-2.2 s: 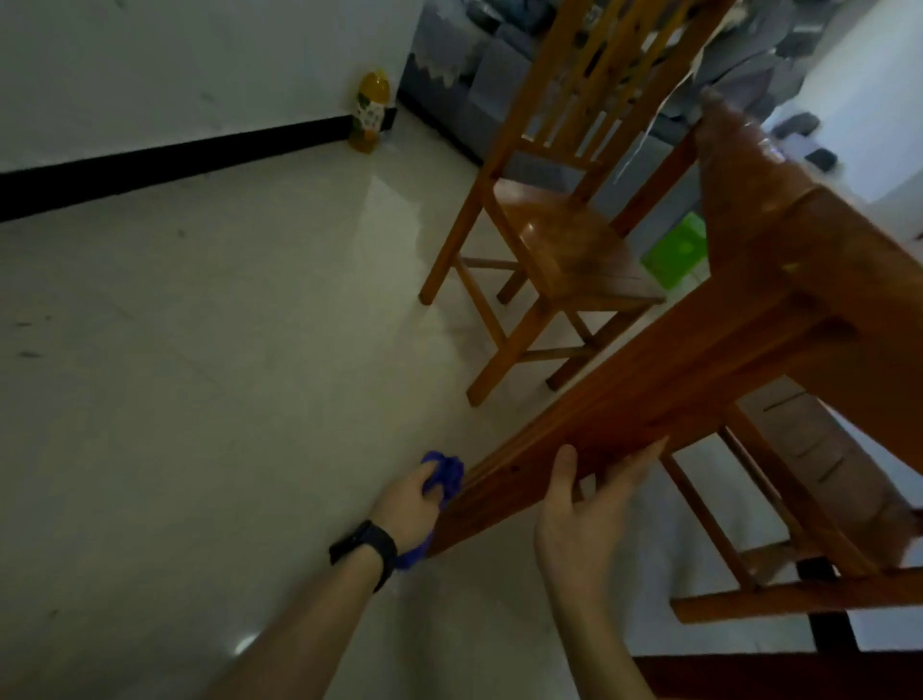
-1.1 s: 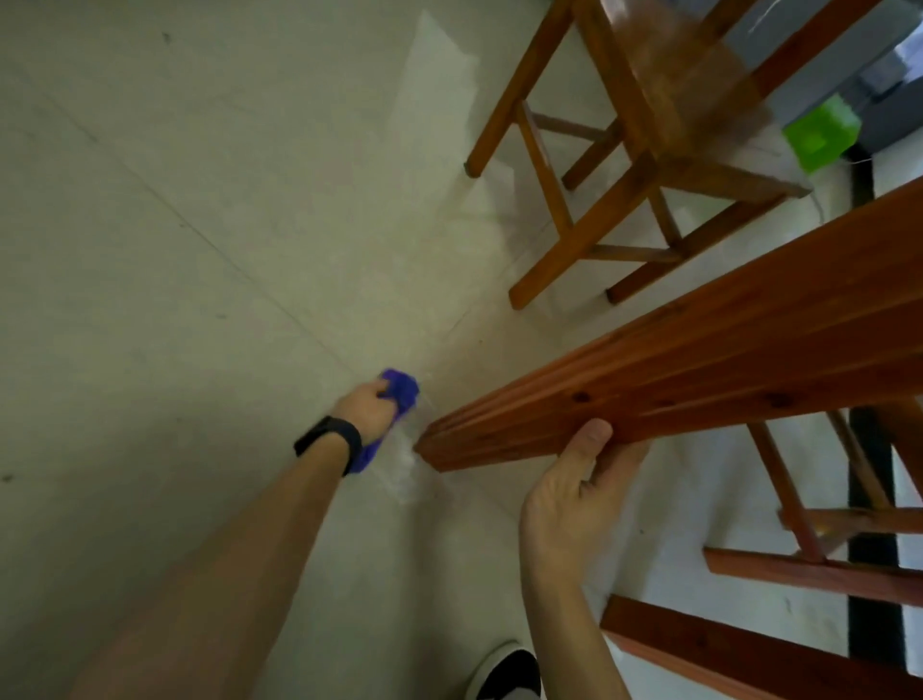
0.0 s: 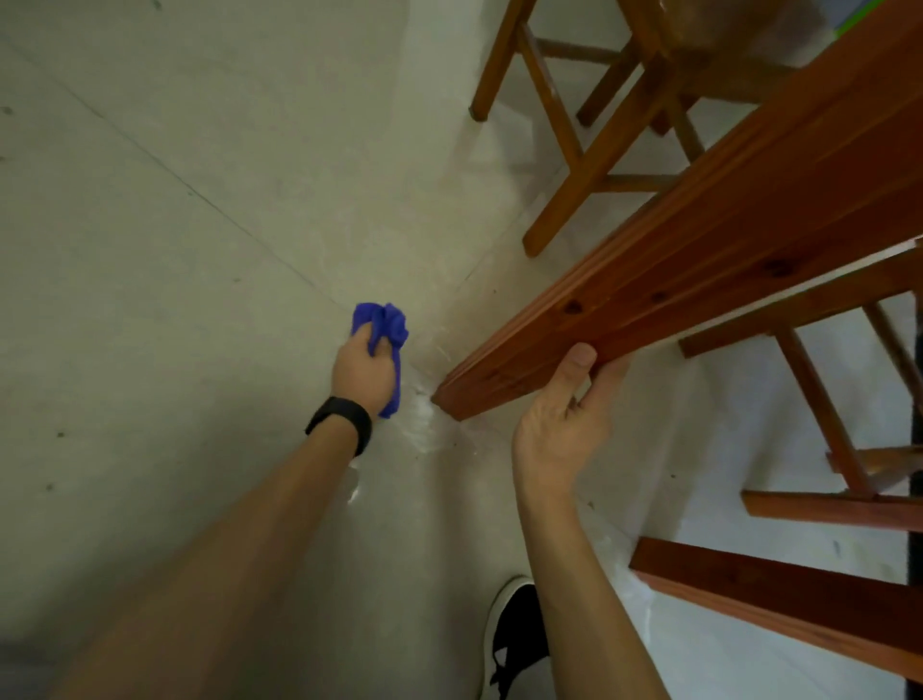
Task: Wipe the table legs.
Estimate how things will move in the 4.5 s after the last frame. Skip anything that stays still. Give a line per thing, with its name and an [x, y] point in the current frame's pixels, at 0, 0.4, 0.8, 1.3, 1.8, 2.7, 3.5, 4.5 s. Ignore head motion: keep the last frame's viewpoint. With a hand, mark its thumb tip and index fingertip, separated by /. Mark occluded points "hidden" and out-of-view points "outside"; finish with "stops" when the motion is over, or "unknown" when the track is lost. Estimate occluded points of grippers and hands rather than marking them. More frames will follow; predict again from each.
blue cleaning cloth: [382, 335] [406, 419] [469, 459] [444, 393] [508, 303] [712, 587] hidden hidden
left hand: [381, 339]/[383, 339] [407, 417]/[401, 411] [465, 439]/[469, 434] [454, 404]/[449, 399] [509, 326]/[517, 300] [808, 590]/[662, 445] unknown
right hand: [590, 349]/[623, 313] [593, 354]/[632, 321] [591, 356]/[633, 319] [593, 363]/[625, 325] [659, 322]/[742, 264] outside/[816, 542] unknown

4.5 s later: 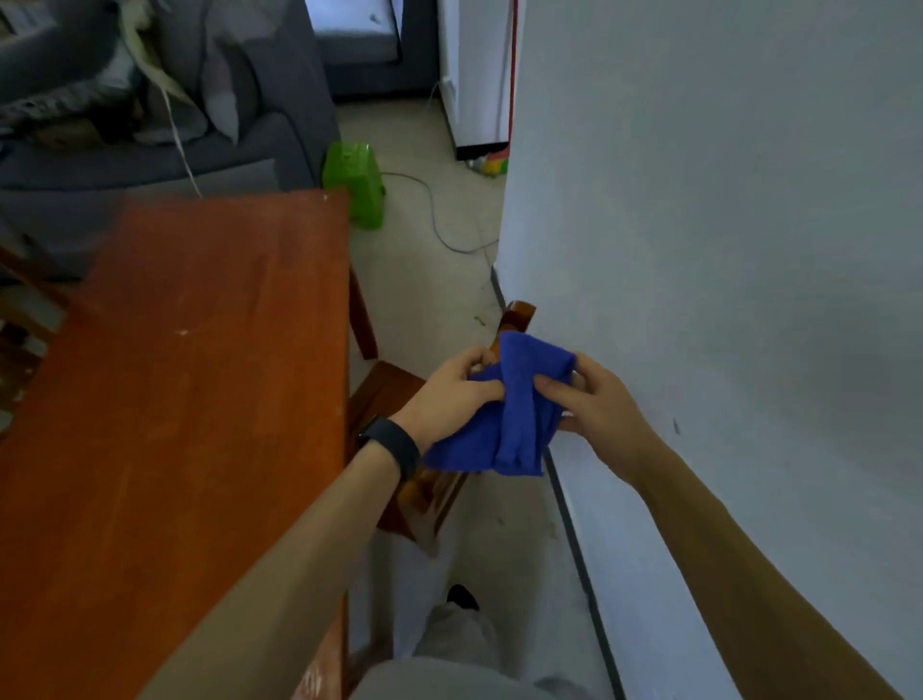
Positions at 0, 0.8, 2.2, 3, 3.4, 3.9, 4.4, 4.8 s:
blue cleaning cloth: [508, 408] [428, 220] [372, 191] [339, 134] [300, 137] [291, 114] [328, 148] [337, 215]
left hand: [514, 384]/[503, 378] [420, 202]/[412, 205] [358, 183]/[345, 188] [311, 134]/[314, 134] [289, 134]/[284, 147] [288, 123]/[282, 128] [334, 154]/[330, 162] [353, 235]/[354, 249]
right hand: [536, 376]/[532, 360] [420, 190]/[415, 187] [358, 183]/[351, 184] [336, 124]/[329, 137] [299, 131]/[280, 131] [286, 103]/[262, 116] [324, 146]/[313, 154] [336, 214]/[321, 222]

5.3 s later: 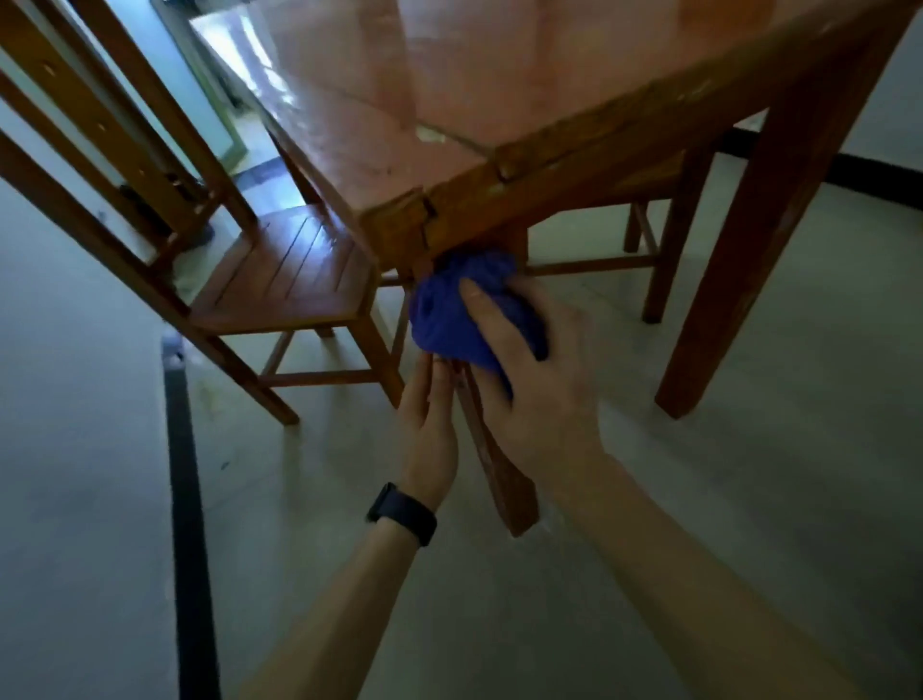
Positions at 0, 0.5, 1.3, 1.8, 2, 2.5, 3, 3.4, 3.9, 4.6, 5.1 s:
blue cleaning cloth: [470, 309] [506, 382] [520, 414] [504, 403] [529, 476] [526, 432] [558, 486] [512, 494] [513, 510] [536, 513] [548, 503]
left hand: [440, 363]/[438, 327] [456, 419]/[454, 380] [456, 418]/[446, 372] [448, 410]/[452, 375] [448, 413]/[450, 375] [445, 409]/[451, 376] [492, 420]/[446, 370] [497, 409]/[458, 372] [499, 408]/[456, 377] [491, 396]/[481, 380] [491, 403]/[478, 383]
right hand: [465, 345]/[471, 281] [512, 399]/[507, 335] [521, 439]/[515, 384] [502, 433]/[496, 383] [535, 485]/[517, 438] [549, 468]/[505, 417] [560, 493]/[548, 452] [533, 498]/[544, 466] [510, 523]/[534, 489] [536, 521]/[561, 498] [546, 510]/[566, 489]

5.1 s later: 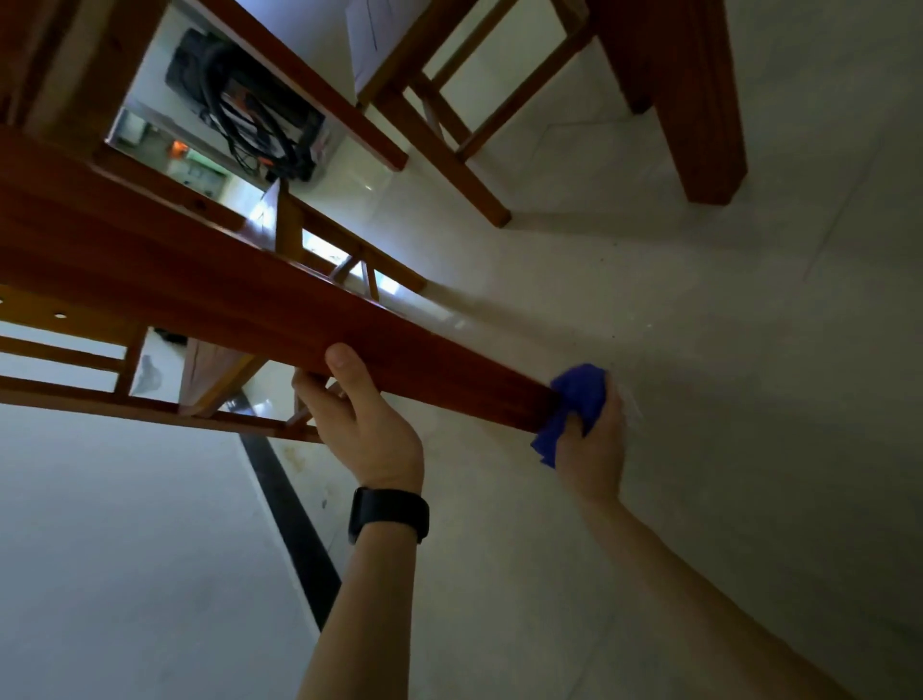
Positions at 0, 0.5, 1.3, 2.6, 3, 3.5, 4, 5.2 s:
blue cleaning cloth: [573, 404] [547, 383] [308, 236] [577, 391] [603, 397] [572, 379] [501, 421] [258, 366]
left hand: [333, 353]/[317, 336] [329, 346]/[313, 330] [313, 334]/[309, 323] [329, 352]/[314, 338] [328, 347]/[317, 331] [337, 345]/[326, 328] [334, 369]/[301, 356] [293, 380]/[249, 351]
right hand: [574, 413]/[587, 376] [553, 371]/[525, 366] [301, 220]/[253, 196] [583, 378]/[577, 383] [616, 398]/[601, 404] [580, 386]/[581, 347] [510, 426]/[506, 377] [310, 386]/[238, 311]

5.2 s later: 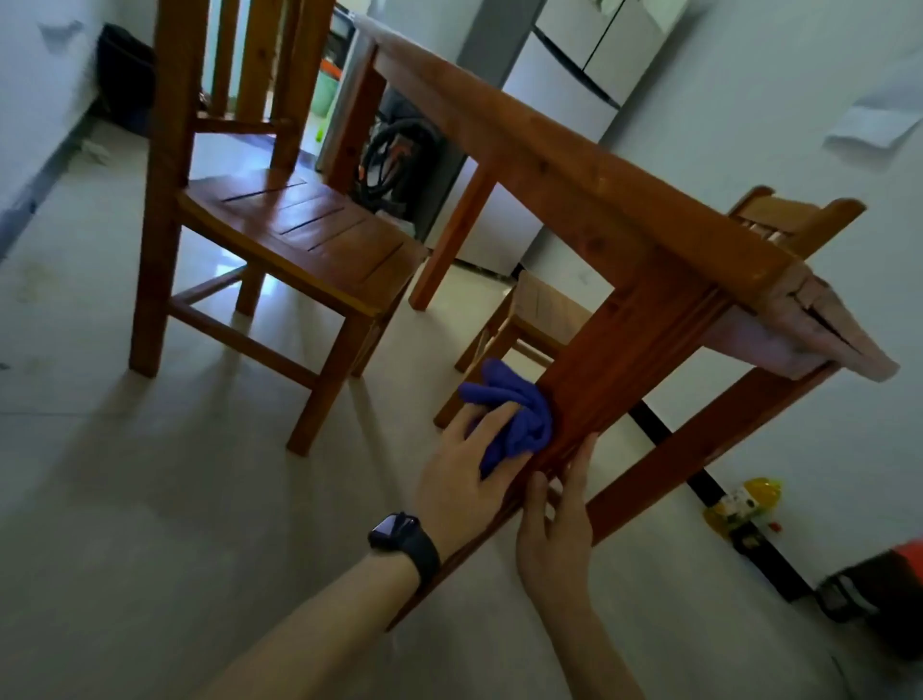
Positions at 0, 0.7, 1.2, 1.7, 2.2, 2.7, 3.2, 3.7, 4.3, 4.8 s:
blue cleaning cloth: [509, 414] [464, 477] [390, 572] [392, 560] [360, 591] [351, 672] outside [368, 645] [485, 496] [411, 691]
left hand: [527, 453]/[515, 404] [458, 517]/[465, 469] [391, 604]/[414, 551] [406, 592]/[398, 544] [370, 623]/[365, 578] [359, 658]/[357, 638] [353, 682]/[364, 652] [363, 641]/[376, 587] [476, 540]/[503, 492] [418, 649]/[423, 625]
right hand: [536, 471]/[592, 427] [528, 481]/[581, 448] [504, 495]/[556, 473] [466, 526]/[521, 499] [463, 528]/[518, 506] [465, 527]/[517, 507] [462, 526]/[519, 503] [464, 532]/[522, 504] [494, 559]/[514, 505] [492, 628]/[493, 617]

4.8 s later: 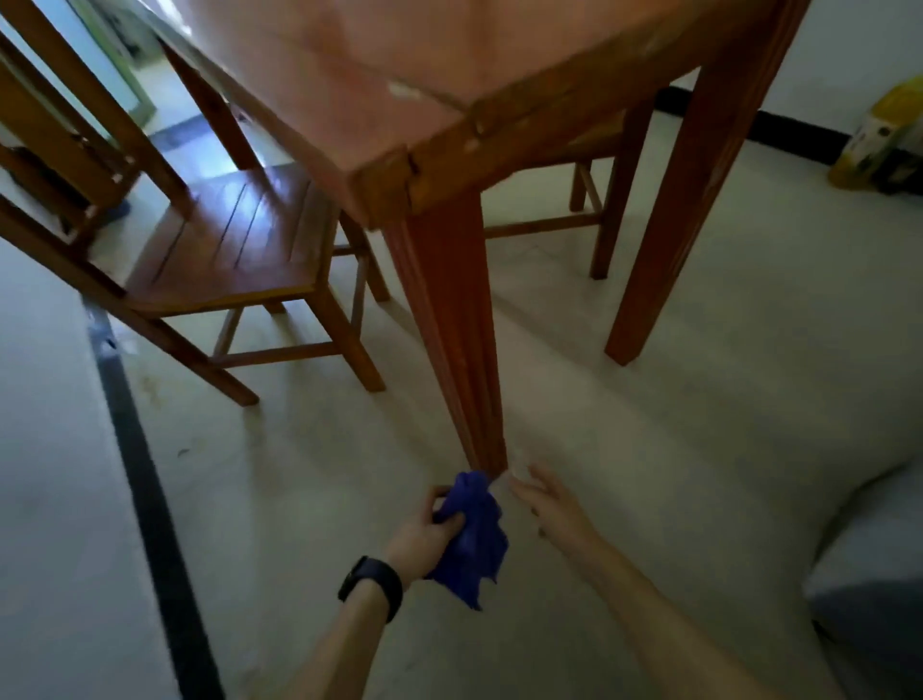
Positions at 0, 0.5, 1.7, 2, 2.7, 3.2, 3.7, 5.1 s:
blue cleaning cloth: [470, 537] outside outside outside [820, 131] [788, 142] [716, 264] [748, 134]
left hand: [465, 511]/[463, 495] outside/[858, 393] outside outside outside [720, 136]/[700, 100] [686, 187]/[708, 106] [707, 200]/[718, 150]

